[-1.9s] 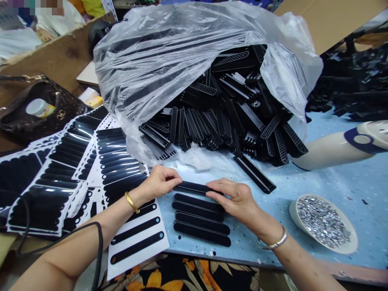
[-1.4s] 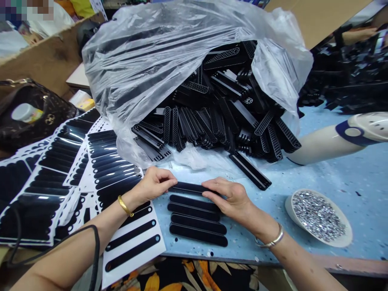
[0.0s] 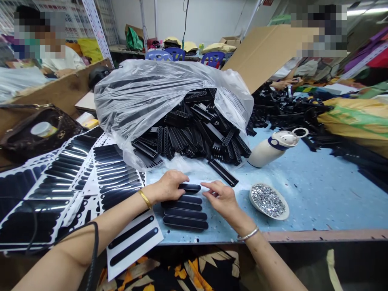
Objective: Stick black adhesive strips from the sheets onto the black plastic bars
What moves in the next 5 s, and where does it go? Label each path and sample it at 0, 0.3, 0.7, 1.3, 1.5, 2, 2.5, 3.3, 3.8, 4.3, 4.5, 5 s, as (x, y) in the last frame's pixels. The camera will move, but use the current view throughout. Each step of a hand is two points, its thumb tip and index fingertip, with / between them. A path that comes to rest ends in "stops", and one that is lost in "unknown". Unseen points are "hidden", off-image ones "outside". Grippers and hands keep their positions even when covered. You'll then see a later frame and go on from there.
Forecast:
black plastic bar: (189, 188) (191, 188) (192, 188) (186, 186) (189, 187) (185, 189) (184, 197) (186, 191) (181, 176) stops
black plastic bar: (186, 199) (186, 199) (186, 199) (186, 199) (186, 199) (186, 199) (184, 203) (186, 198) (181, 188) (179, 184) stops
black plastic bar: (182, 206) (182, 206) (182, 206) (182, 206) (182, 206) (182, 206) (184, 210) (187, 204) (182, 198) (181, 193) stops
black plastic bar: (185, 214) (185, 214) (185, 214) (185, 214) (185, 214) (185, 214) (183, 217) (187, 209) (182, 205) (181, 200) (178, 198) (178, 198)
black plastic bar: (185, 223) (185, 223) (185, 223) (185, 223) (185, 223) (185, 223) (182, 223) (188, 214) (186, 218) (184, 217) (177, 212) (175, 212)
left hand: (183, 191)/(188, 185) (184, 190)/(188, 193) (184, 190)/(190, 191) (184, 185)/(181, 186) (183, 185)/(180, 186) (176, 184)/(173, 190) (170, 237)/(175, 189) (177, 192)/(171, 199) (178, 189)/(169, 200) (168, 189)/(155, 197) (163, 219)/(159, 209) (160, 183)/(161, 182)
right hand: (205, 191)/(200, 185) (200, 190)/(194, 188) (202, 190)/(197, 190) (191, 181)/(199, 194) (197, 177)/(200, 191) (197, 185)/(200, 196) (190, 222)/(195, 193) (199, 185)/(202, 203) (194, 178)/(202, 194) (203, 221)/(201, 219) (197, 212)/(201, 221) (198, 188)/(201, 192)

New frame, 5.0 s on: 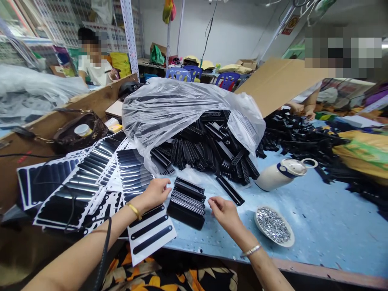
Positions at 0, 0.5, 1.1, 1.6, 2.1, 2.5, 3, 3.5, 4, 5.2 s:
black plastic bar: (190, 186) (190, 186) (191, 193) (188, 195) (191, 195) stops
black plastic bar: (189, 193) (190, 199) (189, 202) (188, 202) (191, 201) stops
black plastic bar: (187, 200) (188, 206) (187, 209) (187, 209) (190, 208) stops
black plastic bar: (186, 206) (187, 211) (186, 217) (187, 216) (190, 215) stops
black plastic bar: (186, 217) (186, 217) (186, 217) (187, 224) (190, 224) (187, 221) stops
white sheet of black adhesive strips: (141, 198) (141, 198) (141, 198) (141, 198) (141, 198) (141, 198) (141, 198) (140, 194) (139, 190) (124, 188)
black adhesive strip: (153, 239) (153, 239) (153, 239) (153, 239) (153, 239) (153, 239) (153, 239) (153, 239) (138, 240) (198, 231)
left hand: (171, 191)/(172, 190) (174, 191)/(175, 191) (176, 186)/(178, 185) (182, 195)/(187, 192) (181, 192)/(187, 191) (179, 187)/(181, 179) (174, 191)/(178, 185) (136, 254)/(138, 255) (129, 242)/(127, 249) (94, 231)/(91, 231)
right hand: (206, 202)/(207, 206) (204, 202)/(204, 202) (203, 197)/(204, 197) (194, 196)/(190, 196) (202, 191)/(195, 195) (218, 194)/(208, 192) (222, 191)/(215, 191) (159, 243)/(158, 242) (134, 246)/(140, 241) (214, 249)/(212, 241)

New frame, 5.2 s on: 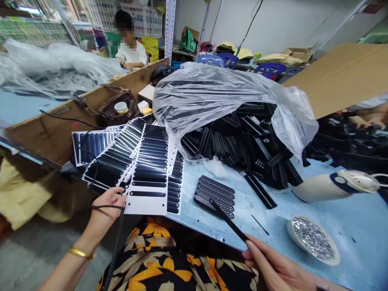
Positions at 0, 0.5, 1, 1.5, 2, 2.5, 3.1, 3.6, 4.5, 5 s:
black adhesive strip: (230, 222) (211, 231) (217, 229) (237, 224) (215, 210) (211, 216) stops
left hand: (129, 197)/(124, 198) (202, 210)/(194, 218) (213, 215)/(203, 218) (192, 203)/(191, 200) (193, 205)/(194, 202) (194, 208)/(199, 204) (196, 208)/(198, 206) stops
right hand: (246, 243)/(242, 236) (228, 248)/(221, 232) unknown

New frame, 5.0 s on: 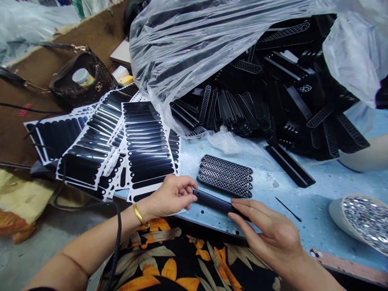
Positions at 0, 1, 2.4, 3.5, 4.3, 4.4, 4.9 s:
black plastic bar: (219, 206) (221, 206) (222, 206) (220, 208) (220, 210) (221, 211) (225, 214)
left hand: (197, 198)/(198, 195) (198, 200)/(199, 196) (197, 199)/(199, 196) (198, 200)/(198, 196) (201, 194)/(198, 196) (203, 196)/(198, 196) (203, 193)/(199, 196)

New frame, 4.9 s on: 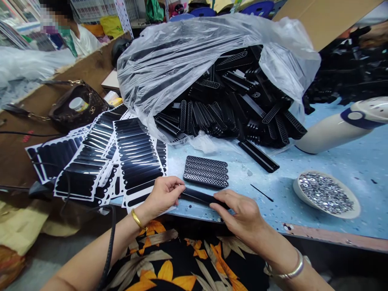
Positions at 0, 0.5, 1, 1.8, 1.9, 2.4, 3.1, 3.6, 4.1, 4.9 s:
left hand: (187, 187)/(185, 191) (186, 188)/(186, 193) (184, 195)/(189, 190) (184, 194)/(188, 184) (185, 193)/(189, 187) (183, 191)/(183, 201) (182, 192)/(185, 192) (187, 185)/(184, 193) (186, 185)/(185, 193) (193, 200)/(208, 197)

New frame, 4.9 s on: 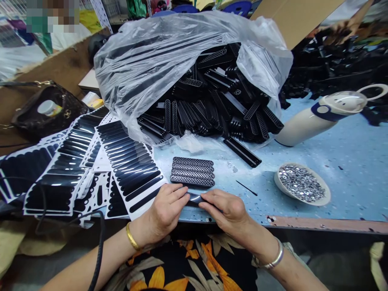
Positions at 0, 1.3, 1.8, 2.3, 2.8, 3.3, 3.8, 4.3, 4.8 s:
thin black pick tool: (247, 188) (247, 188) (247, 188) (249, 194) (223, 209) (220, 208) stops
left hand: (180, 203)/(194, 198) (194, 201)/(194, 202) (192, 204)/(193, 202) (208, 208)/(203, 211) (206, 207)/(203, 211) stops
right hand: (202, 202)/(197, 201) (215, 207)/(211, 204) (241, 194)/(238, 193) (248, 193)/(244, 200) (227, 209)/(221, 215) (221, 204)/(218, 215) (220, 202)/(223, 211) (221, 203)/(220, 213) (217, 204)/(219, 214)

